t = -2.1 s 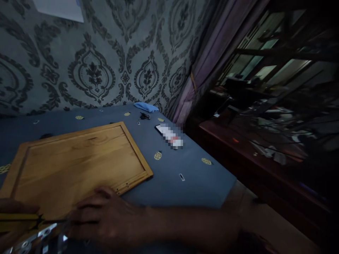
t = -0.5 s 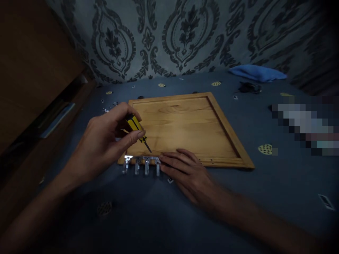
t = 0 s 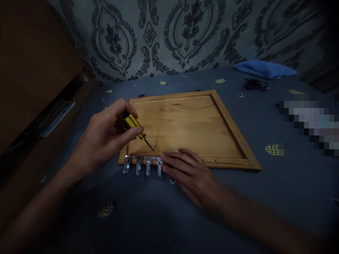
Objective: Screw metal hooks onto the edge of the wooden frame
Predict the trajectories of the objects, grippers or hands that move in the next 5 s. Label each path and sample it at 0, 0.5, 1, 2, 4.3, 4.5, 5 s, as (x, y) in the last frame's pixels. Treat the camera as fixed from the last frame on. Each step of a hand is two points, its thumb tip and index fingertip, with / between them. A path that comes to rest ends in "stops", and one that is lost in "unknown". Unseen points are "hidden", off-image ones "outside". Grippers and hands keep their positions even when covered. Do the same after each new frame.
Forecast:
yellow and black screwdriver: (139, 131) (138, 130) (140, 138) (139, 138) hidden (148, 138) (150, 139)
left hand: (148, 129)/(137, 120) (140, 129)/(132, 121) (139, 137)/(140, 136) (157, 177)/(163, 154) unknown

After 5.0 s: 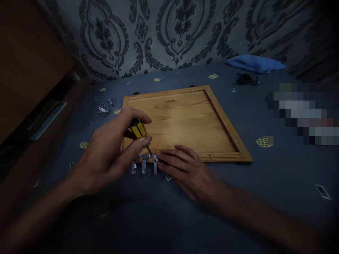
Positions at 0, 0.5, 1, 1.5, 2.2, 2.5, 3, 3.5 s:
yellow and black screwdriver: (142, 136) (144, 136) (149, 140) (150, 139) (151, 136) (155, 136) stops
left hand: (148, 136)/(150, 125) (148, 137)/(151, 125) (154, 142)/(157, 128) (153, 142)/(156, 119) (157, 138)/(158, 121) (156, 138)/(165, 122) (150, 139)/(167, 122) (148, 140)/(167, 122)

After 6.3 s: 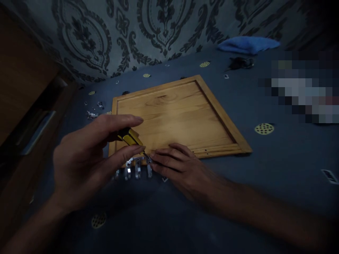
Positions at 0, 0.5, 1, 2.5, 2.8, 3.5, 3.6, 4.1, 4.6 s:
yellow and black screwdriver: hidden hidden (120, 133) hidden hidden hidden hidden (134, 146) (124, 140)

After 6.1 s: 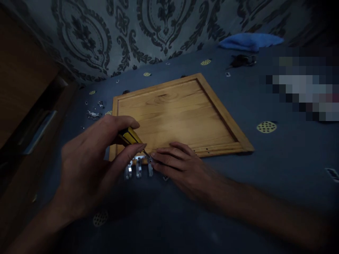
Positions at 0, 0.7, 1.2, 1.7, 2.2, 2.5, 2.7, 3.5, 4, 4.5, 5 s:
yellow and black screwdriver: (135, 141) (135, 140) (129, 131) (133, 136) stops
left hand: (139, 139)/(141, 127) (141, 141)/(142, 123) (133, 127)/(117, 122) (127, 136)/(124, 133) (153, 178)/(151, 151) (152, 177)/(149, 149) (153, 177)/(148, 148) stops
right hand: (166, 169)/(149, 167) (166, 170)/(149, 166) (167, 168)/(150, 166) (166, 169)/(150, 166) (167, 169)/(149, 166) (168, 171)/(149, 166) (167, 172)/(150, 166) (165, 174)/(150, 171) (161, 173)/(153, 172) (162, 175)/(153, 172) (165, 176)/(151, 172)

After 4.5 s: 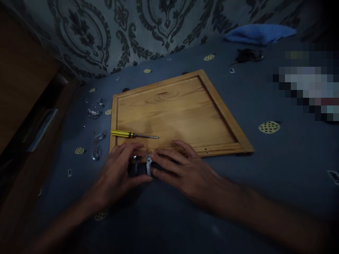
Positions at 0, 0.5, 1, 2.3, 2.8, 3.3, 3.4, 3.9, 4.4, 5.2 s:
left hand: (151, 177)/(144, 148) (151, 176)/(145, 149) (151, 176)/(144, 151) (107, 137)/(103, 125) (95, 130)/(95, 125) (100, 134)/(99, 129) (101, 134)/(99, 129) (97, 133)/(96, 127) (91, 139)/(95, 140) (111, 148)/(113, 150)
right hand: (160, 174)/(152, 171) (163, 175)/(150, 170) (164, 174)/(150, 170) (163, 174)/(150, 170) (170, 170)/(152, 170) (170, 172)/(154, 170) (170, 171)/(155, 170) (171, 171)/(152, 170) (173, 167)/(151, 170) (166, 172)/(149, 171)

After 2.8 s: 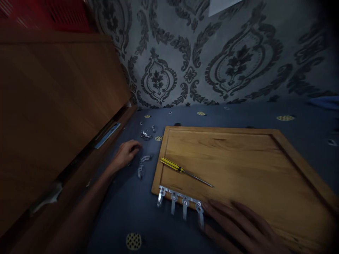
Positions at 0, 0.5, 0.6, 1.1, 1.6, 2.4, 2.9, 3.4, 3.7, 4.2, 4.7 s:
left hand: (143, 149)/(142, 144) (145, 154)/(144, 148) (145, 154)/(144, 148) (143, 152)/(142, 146) (144, 158)/(145, 160) (159, 174)/(157, 176) (161, 172)/(157, 174) (200, 199)/(197, 205) (207, 205)/(207, 212) (203, 205)/(200, 210) (208, 205)/(205, 209)
right hand: (223, 239)/(197, 224) (223, 243)/(199, 225) (223, 241)/(199, 225) (225, 242)/(197, 224) (228, 238)/(196, 224) (221, 240)/(196, 224) (216, 238)/(197, 225) (219, 236)/(200, 224) (218, 239)/(198, 224) (214, 234)/(199, 223) (215, 238)/(199, 222)

